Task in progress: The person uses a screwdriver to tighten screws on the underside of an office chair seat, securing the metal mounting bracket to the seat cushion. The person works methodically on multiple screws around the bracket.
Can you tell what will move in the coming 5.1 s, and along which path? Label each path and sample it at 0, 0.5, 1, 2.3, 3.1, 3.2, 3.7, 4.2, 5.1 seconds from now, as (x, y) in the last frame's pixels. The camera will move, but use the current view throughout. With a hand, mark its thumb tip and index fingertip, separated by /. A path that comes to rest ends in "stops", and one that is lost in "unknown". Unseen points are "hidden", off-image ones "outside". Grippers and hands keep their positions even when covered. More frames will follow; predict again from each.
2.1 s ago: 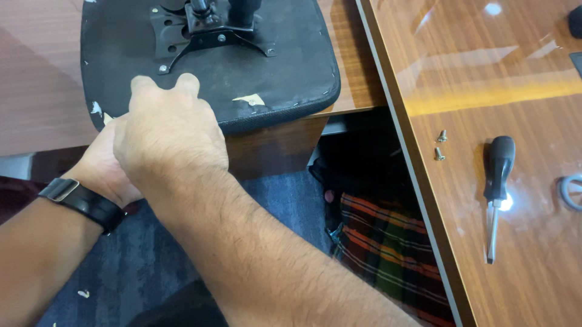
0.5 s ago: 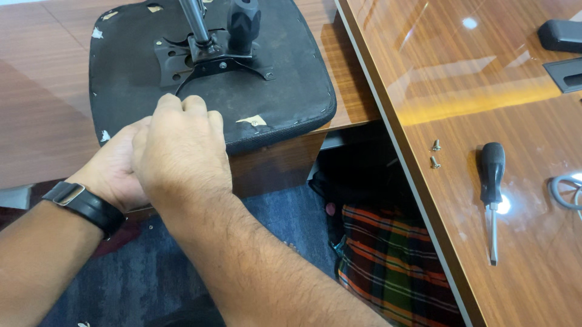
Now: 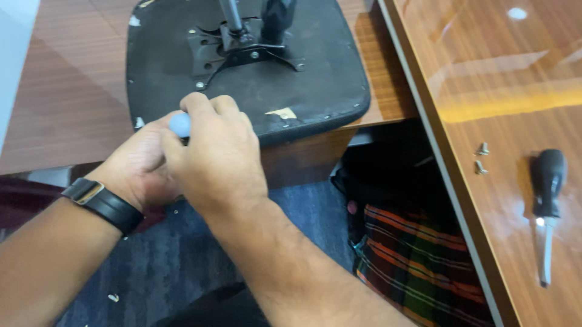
teal and grey-blue handled screwdriver: (181, 127) (182, 126) (188, 121) (213, 102) (208, 104) (207, 105) (204, 103) (205, 106) (198, 57)
left hand: (198, 109)/(211, 118) (198, 114)/(214, 118) (196, 113)/(215, 119) (223, 116)/(225, 99) (224, 122)/(226, 105) (223, 122)/(224, 110) (219, 123)/(221, 114) (219, 122)/(217, 121) (214, 90)/(210, 92)
right hand: (170, 132)/(186, 105) (173, 130)/(180, 108) (187, 131)/(186, 98) (197, 108)/(215, 79) (193, 109)/(223, 90) (193, 106)/(218, 89) (195, 110)/(217, 88) (183, 97)/(224, 101) (185, 58)/(209, 49)

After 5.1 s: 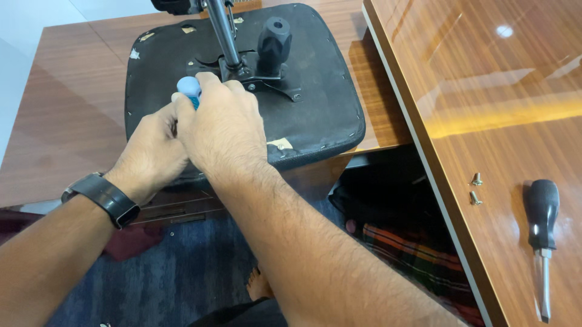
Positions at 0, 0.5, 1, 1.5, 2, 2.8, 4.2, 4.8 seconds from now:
teal and grey-blue handled screwdriver: (192, 96) (196, 85) (197, 91) (193, 95) (194, 82) (208, 75) (215, 124) (221, 149)
left hand: (208, 127)/(204, 127) (200, 113)/(202, 108) (202, 121)/(207, 115) (210, 145)/(212, 134) (226, 199)/(212, 155) (215, 192)/(206, 152) (233, 193)/(203, 163) (232, 178)/(228, 168)
right hand: (178, 99)/(203, 87) (184, 89)/(204, 66) (185, 95)/(202, 74) (180, 99)/(198, 70) (181, 84)/(197, 60) (192, 80)/(212, 43) (208, 87)/(218, 95) unknown

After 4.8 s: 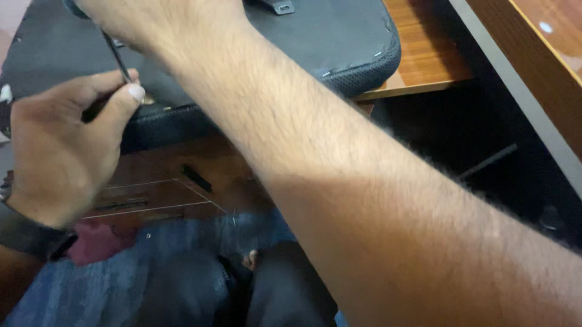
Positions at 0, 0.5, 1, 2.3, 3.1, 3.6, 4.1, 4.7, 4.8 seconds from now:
teal and grey-blue handled screwdriver: (98, 29) outside hidden (56, 104) outside outside outside outside outside
left hand: (130, 93)/(127, 79) (150, 72)/(139, 87) (148, 74)/(135, 78) (114, 104)/(105, 71) (108, 102)/(87, 94) (110, 87)/(115, 96) (93, 83)/(96, 66) (119, 108)/(70, 54) (119, 109)/(86, 65)

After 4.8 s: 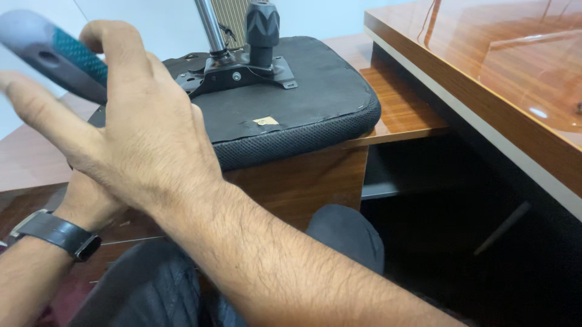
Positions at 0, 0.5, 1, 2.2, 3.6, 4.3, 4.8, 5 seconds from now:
teal and grey-blue handled screwdriver: (78, 69) (126, 50) (159, 36) (134, 148) (185, 61) (144, 32) (230, 38) (249, 55)
left hand: (169, 161)/(155, 131) (169, 154)/(159, 140) (165, 122)/(165, 123) (156, 170)/(159, 146) (179, 151)/(179, 130) (157, 128)/(161, 125) (190, 98)/(186, 92) (219, 65)/(225, 79)
right hand: (22, 95)/(91, 45) (50, 123)/(73, 54) (141, 42)/(177, 25) (140, 95)/(143, 96) (170, 52)/(180, 65) (149, 76)/(168, 75) (197, 13)/(216, 35) (228, 34)/(241, 41)

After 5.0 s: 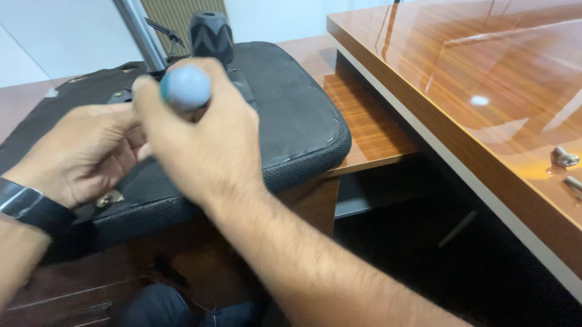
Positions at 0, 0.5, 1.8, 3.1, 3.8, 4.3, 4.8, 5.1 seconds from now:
teal and grey-blue handled screwdriver: (185, 93) (160, 166) (149, 169) (153, 173) (146, 176) (162, 176) (161, 166) (165, 156)
left hand: (152, 101)/(164, 112) (171, 110)/(180, 116) (170, 109)/(189, 123) (174, 112)/(192, 133) (171, 121)/(186, 135) (166, 115)/(177, 140) (131, 114)/(165, 146) (133, 121)/(202, 143)
right hand: (143, 89)/(169, 86) (135, 177)/(166, 123) (175, 119)/(163, 148) (188, 132)/(185, 167) (171, 123)/(172, 165) (180, 130)/(145, 140) (172, 117)/(172, 138) (170, 134)/(155, 136)

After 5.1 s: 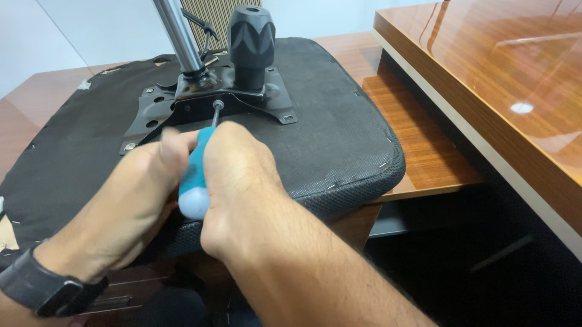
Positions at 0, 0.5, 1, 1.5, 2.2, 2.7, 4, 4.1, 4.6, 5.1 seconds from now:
teal and grey-blue handled screwdriver: (196, 171) (188, 167) (177, 148) (186, 154) (184, 155) (184, 156) (189, 165) (192, 163) (199, 162) (196, 166)
left hand: (167, 139)/(236, 154) (207, 192)/(183, 115) (195, 192)/(204, 127) (185, 196)/(210, 115) (192, 181)/(200, 114) (189, 194)/(199, 113) (208, 205)/(189, 109) stops
right hand: (202, 144)/(185, 144) (214, 140)/(192, 151) (190, 108)/(161, 123) (207, 113)/(200, 140) (210, 109)/(191, 130) (212, 110)/(196, 137) (204, 123)/(189, 150) (208, 124)/(197, 149) (215, 127)/(198, 153) (206, 120)/(210, 158)

